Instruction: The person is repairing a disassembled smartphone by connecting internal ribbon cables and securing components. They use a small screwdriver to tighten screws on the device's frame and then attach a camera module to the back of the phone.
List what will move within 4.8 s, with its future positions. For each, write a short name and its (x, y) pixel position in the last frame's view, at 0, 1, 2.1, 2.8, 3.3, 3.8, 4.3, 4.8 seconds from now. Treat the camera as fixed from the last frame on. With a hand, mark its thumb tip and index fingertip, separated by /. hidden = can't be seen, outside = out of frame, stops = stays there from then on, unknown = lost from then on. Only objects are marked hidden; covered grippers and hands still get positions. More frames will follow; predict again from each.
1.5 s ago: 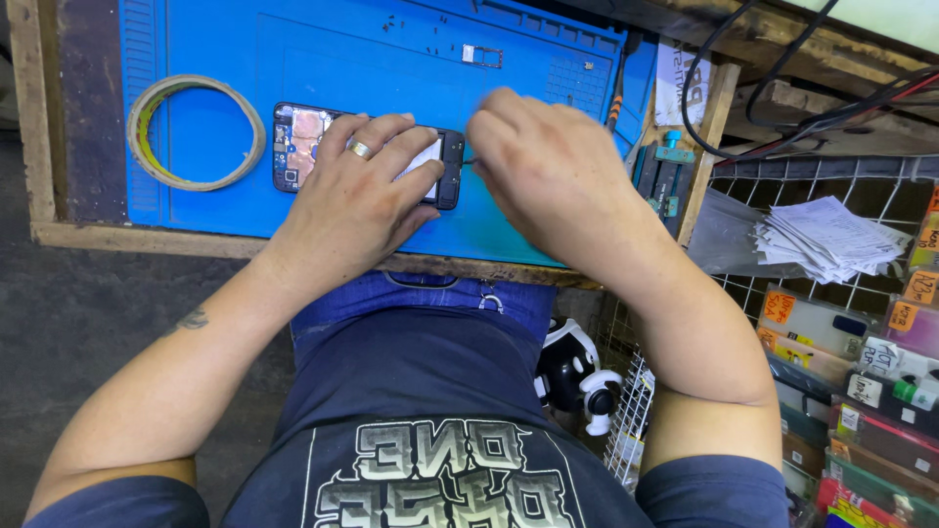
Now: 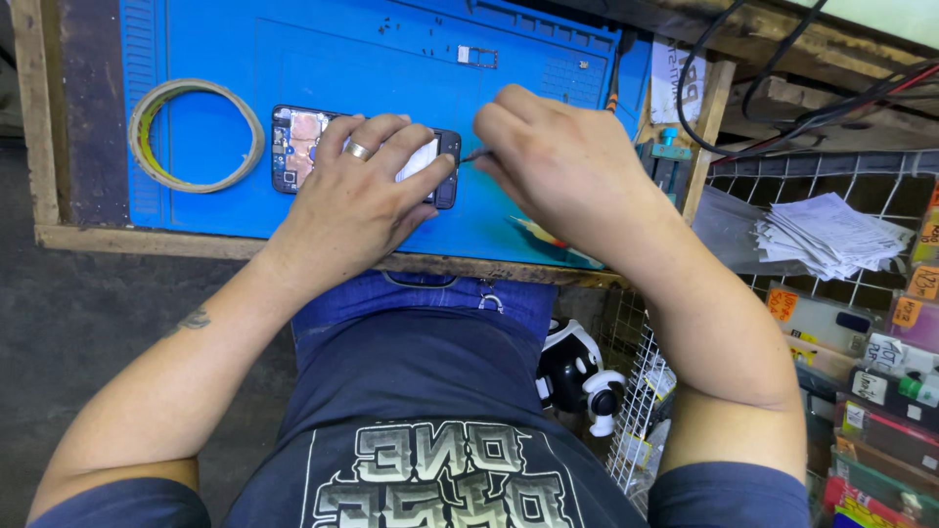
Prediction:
silver precision screwdriver: (481, 154) (523, 255) (543, 186) (539, 195) (532, 189) (493, 181) (492, 180) (473, 184)
left hand: (430, 213)/(449, 159) (388, 64)/(381, 68) (433, 184)/(431, 174) (446, 213)/(441, 203) (447, 215)/(439, 204) (440, 198)/(446, 184) (431, 198)/(449, 184) (431, 204)/(434, 146)
right hand: (479, 160)/(504, 142) (537, 296)/(543, 294) (524, 198)/(598, 164) (521, 205)/(603, 167) (509, 201)/(577, 154) (479, 192)/(507, 159) (480, 187)/(504, 162) (467, 202)/(504, 201)

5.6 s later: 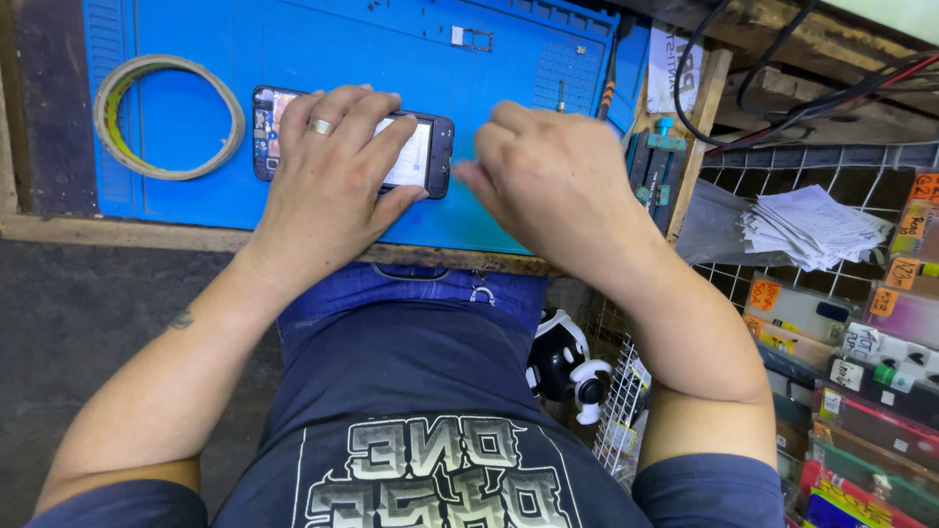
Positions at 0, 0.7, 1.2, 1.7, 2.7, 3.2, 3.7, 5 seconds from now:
silver precision screwdriver: hidden hidden (469, 163) (591, 143) (545, 139) (537, 127) (529, 130) hidden
left hand: (421, 198)/(409, 124) (422, 197)/(410, 123) (407, 92)/(408, 65) (419, 28)/(401, 37) (454, 158)/(445, 154) (446, 155)/(438, 150) (442, 158)/(437, 157) (418, 211)/(418, 130)
right hand: (457, 186)/(483, 163) (453, 182)/(476, 157) (471, 171)/(487, 151) (583, 148)/(620, 151) (524, 151)/(594, 104) (517, 136)/(586, 88) (512, 144)/(573, 91) (446, 150)/(482, 145)

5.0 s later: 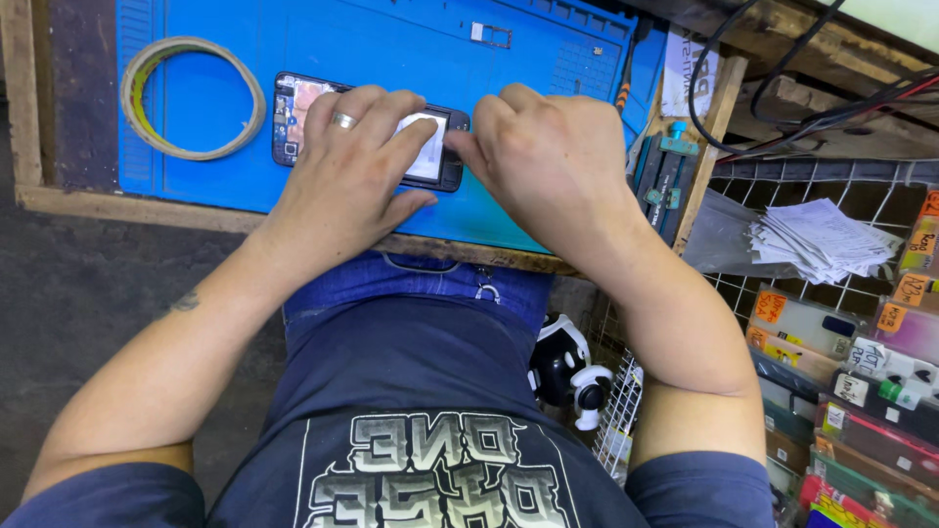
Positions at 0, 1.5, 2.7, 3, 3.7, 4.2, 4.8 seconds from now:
silver precision screwdriver: hidden hidden (606, 139) (582, 146) (560, 159) (522, 174) (478, 186)
right hand: (458, 147)/(494, 143) (456, 148)/(478, 132) (595, 141)/(627, 138) (565, 158)/(651, 128) (545, 173)/(623, 138) (500, 187)/(552, 144) (471, 193)/(492, 165)

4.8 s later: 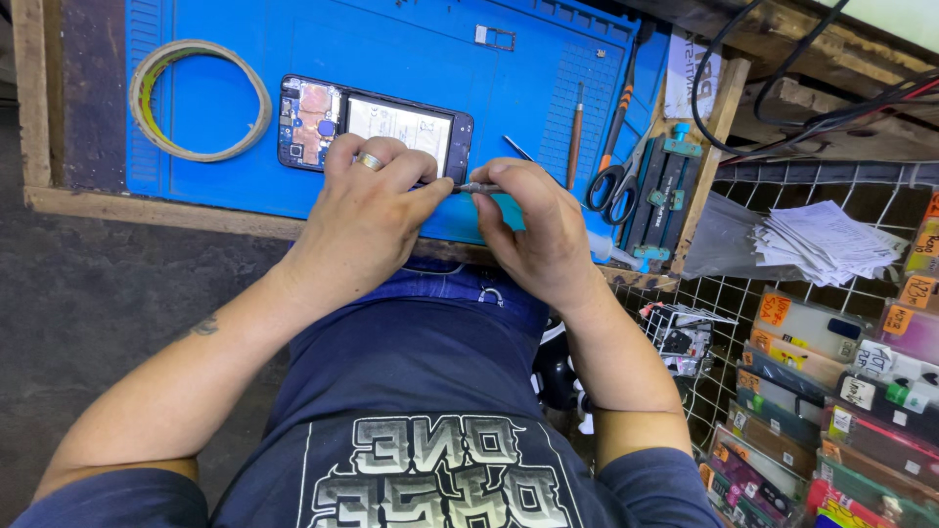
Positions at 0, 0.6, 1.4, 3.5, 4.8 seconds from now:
silver precision screwdriver: (481, 188) hidden hidden (577, 167) (546, 197)
left hand: (424, 208)/(449, 185) (418, 200)/(421, 134) (421, 198)/(420, 133) (451, 36)/(445, 35) (452, 170)/(461, 182)
right hand: (474, 195)/(495, 166) (463, 207)/(489, 194) (455, 193)/(485, 185) (561, 166)/(609, 169) (524, 203)/(597, 180)

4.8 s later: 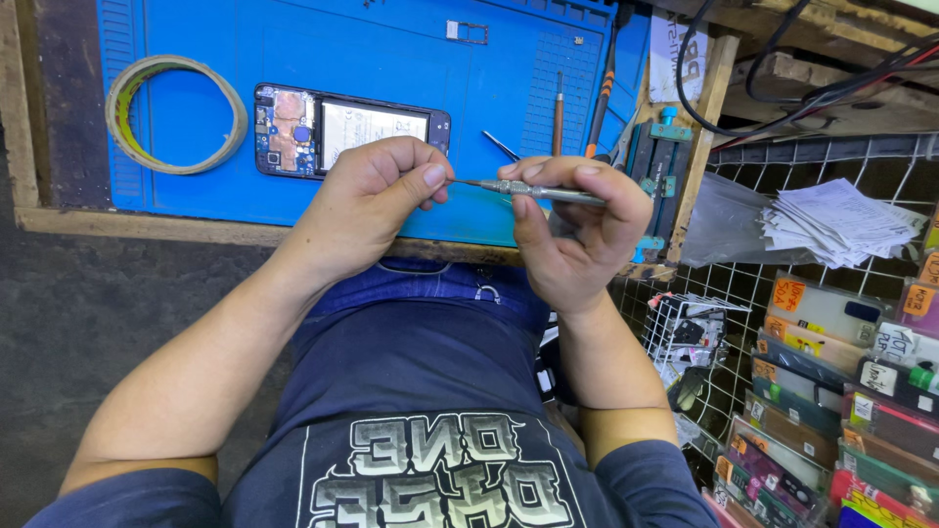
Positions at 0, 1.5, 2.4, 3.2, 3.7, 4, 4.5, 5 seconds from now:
opened smartphone: (352, 138) (355, 138) (361, 139) (360, 138) (410, 154) stops
silver precision screwdriver: (534, 191) hidden hidden (481, 168) (623, 105) (602, 88) outside outside
left hand: (441, 170)/(452, 181) (405, 199)/(406, 141) (388, 196)/(374, 119) (386, 192)/(374, 118) (436, 206)/(433, 137) (377, 106)/(372, 80) (466, 26)/(451, 25) (492, 26)/(483, 16)
right hand: (514, 199)/(583, 171) (453, 204)/(502, 210) (460, 194)/(494, 189) (493, 175)/(502, 165) (610, 106)/(642, 100) (592, 64)/(602, 32) (493, 42)/(497, 3) (491, 50)/(500, 23)

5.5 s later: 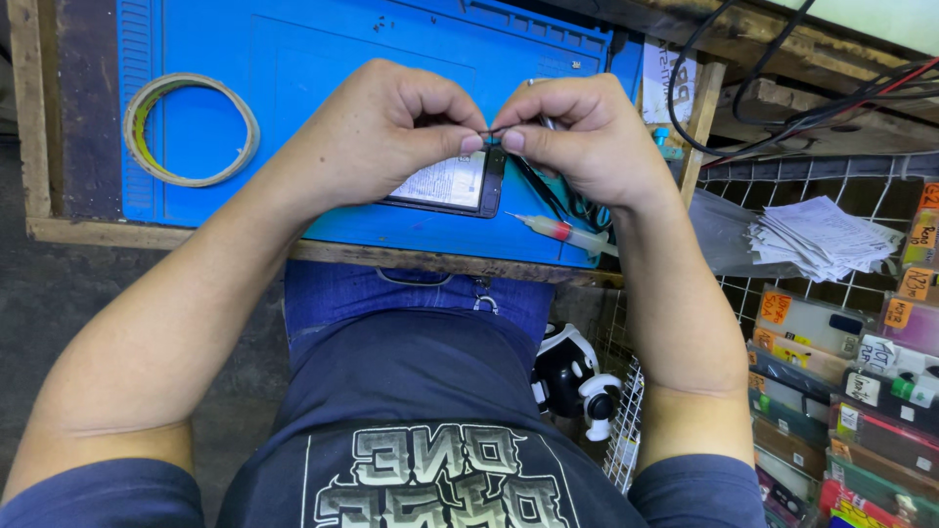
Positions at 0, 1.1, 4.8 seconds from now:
SIM card tray: (489, 136) (487, 110) (492, 54)
left hand: (480, 142)/(486, 139) (475, 113)/(482, 102) (473, 26)/outside
right hand: (506, 139)/(499, 130) (498, 119)/(494, 96) (580, 179)/(584, 156)

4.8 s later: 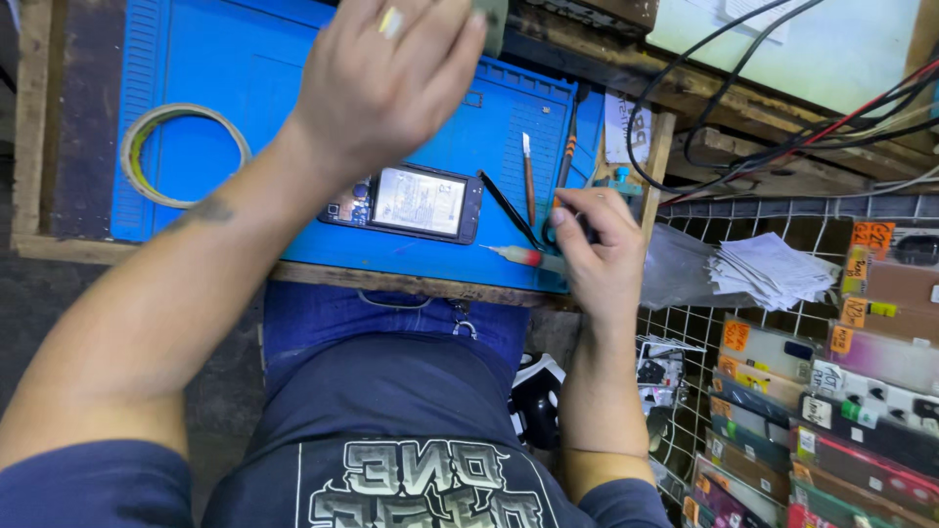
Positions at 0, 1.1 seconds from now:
opened smartphone: (396, 199) (414, 194)
black camera module cover: (490, 26) (373, 191)
left hand: (455, 73)/(469, 33) (348, 241)/(350, 204)
right hand: (553, 212)/(556, 190) (389, 210)/(390, 157)

